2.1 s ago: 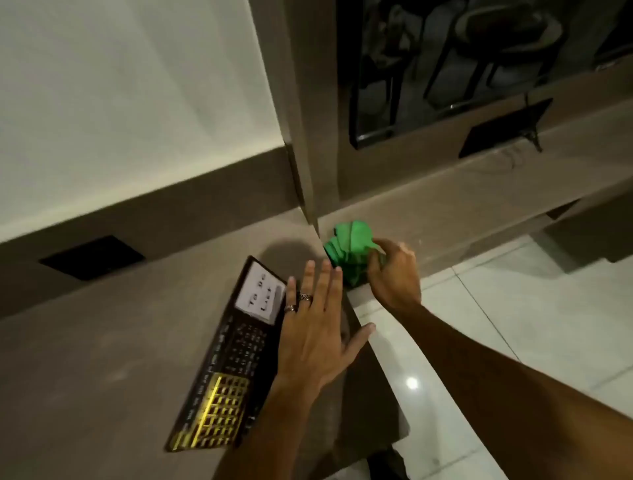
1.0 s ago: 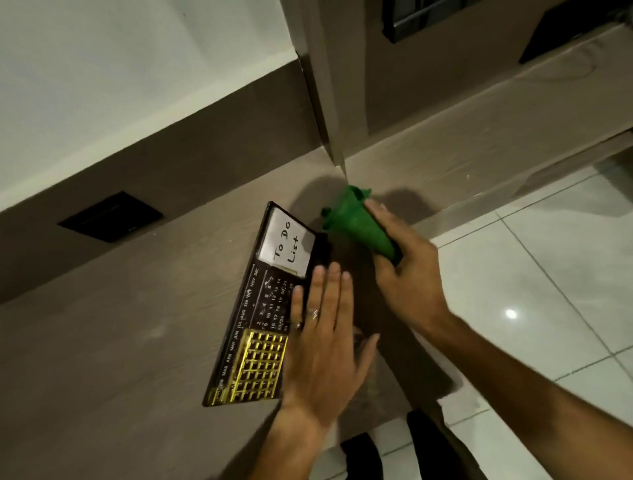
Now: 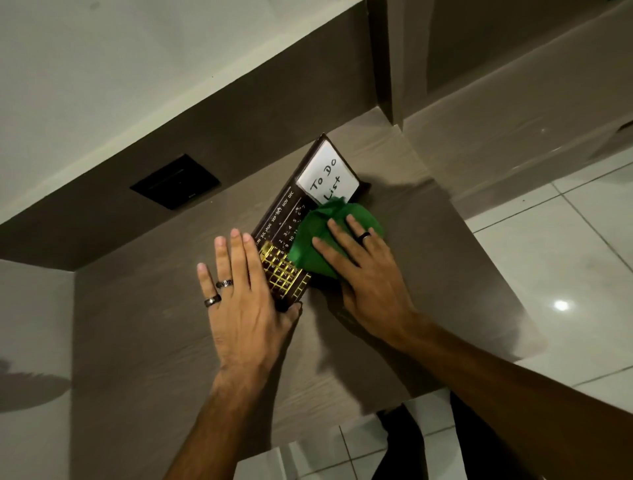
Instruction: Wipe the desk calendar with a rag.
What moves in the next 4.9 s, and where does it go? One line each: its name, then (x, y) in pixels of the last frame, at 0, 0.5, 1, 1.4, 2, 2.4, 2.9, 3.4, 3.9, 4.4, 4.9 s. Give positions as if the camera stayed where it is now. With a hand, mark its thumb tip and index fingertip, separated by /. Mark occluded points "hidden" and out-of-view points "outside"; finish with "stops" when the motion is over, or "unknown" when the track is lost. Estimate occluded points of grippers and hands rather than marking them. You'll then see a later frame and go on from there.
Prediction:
green rag: (332, 237) (309, 245) (292, 225) (295, 238) (319, 259) (322, 237) (347, 222) (365, 202) (310, 308) (370, 202) (315, 284)
brown and gold desk calendar with to-do note: (298, 220) (291, 219) (294, 225) (300, 218) (296, 221) (293, 220) (295, 224) (292, 225) (296, 224) (288, 232) (278, 234)
left hand: (302, 307)/(240, 236) (304, 298)/(241, 238) (294, 306)/(244, 239) (297, 305)/(245, 241) (299, 309)/(246, 237) (280, 289)/(245, 238) (277, 293)/(247, 239) (279, 290)/(245, 236) (273, 288)/(245, 238) (275, 287)/(248, 239) (268, 286)/(213, 247)
right hand: (338, 275)/(320, 234) (317, 280)/(286, 254) (308, 254)/(274, 239) (313, 268)/(278, 247) (341, 291)/(304, 271) (345, 270)/(304, 244) (365, 254)/(334, 233) (376, 229)/(351, 201) (290, 356)/(274, 334) (368, 232)/(346, 207) (343, 318)/(305, 280)

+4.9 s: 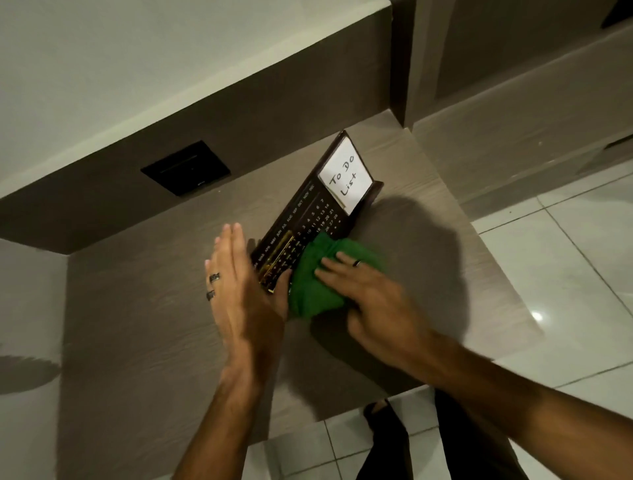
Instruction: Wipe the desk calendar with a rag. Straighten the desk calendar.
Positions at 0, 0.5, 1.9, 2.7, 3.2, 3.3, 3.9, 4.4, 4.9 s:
green rag: (329, 273) (303, 227) (312, 229) (331, 136) (371, 185) (360, 214) (325, 277) (314, 335) (463, 176)
brown and gold desk calendar with to-do note: (314, 215) (312, 216) (314, 215) (305, 224) (304, 219) (304, 219) (303, 216) (303, 219) (306, 211)
left hand: (283, 273)/(232, 231) (283, 285)/(246, 247) (288, 281)/(256, 247) (290, 280)/(255, 247) (290, 278)/(253, 247) (292, 278)/(253, 247) (289, 280)/(251, 250) (291, 281)/(249, 246) (403, 232)/(353, 194)
right hand: (357, 306)/(321, 268) (326, 264)/(289, 230) (340, 267)/(297, 231) (340, 175)/(307, 139) (374, 219)/(354, 176) (365, 253)/(341, 214) (327, 329)/(305, 301) (344, 359)/(300, 332) (471, 202)/(465, 148)

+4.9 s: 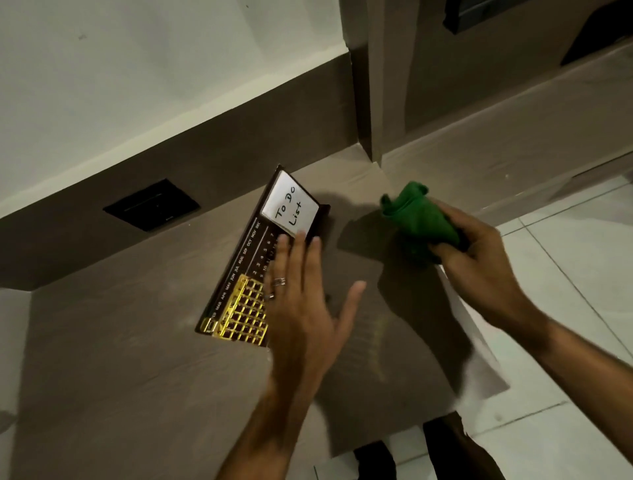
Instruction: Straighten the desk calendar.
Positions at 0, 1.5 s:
green rag: (421, 220) (434, 196)
left hand: (360, 281)/(312, 239) (288, 323)/(253, 267)
right hand: (430, 246)/(421, 195) (317, 254)/(319, 197)

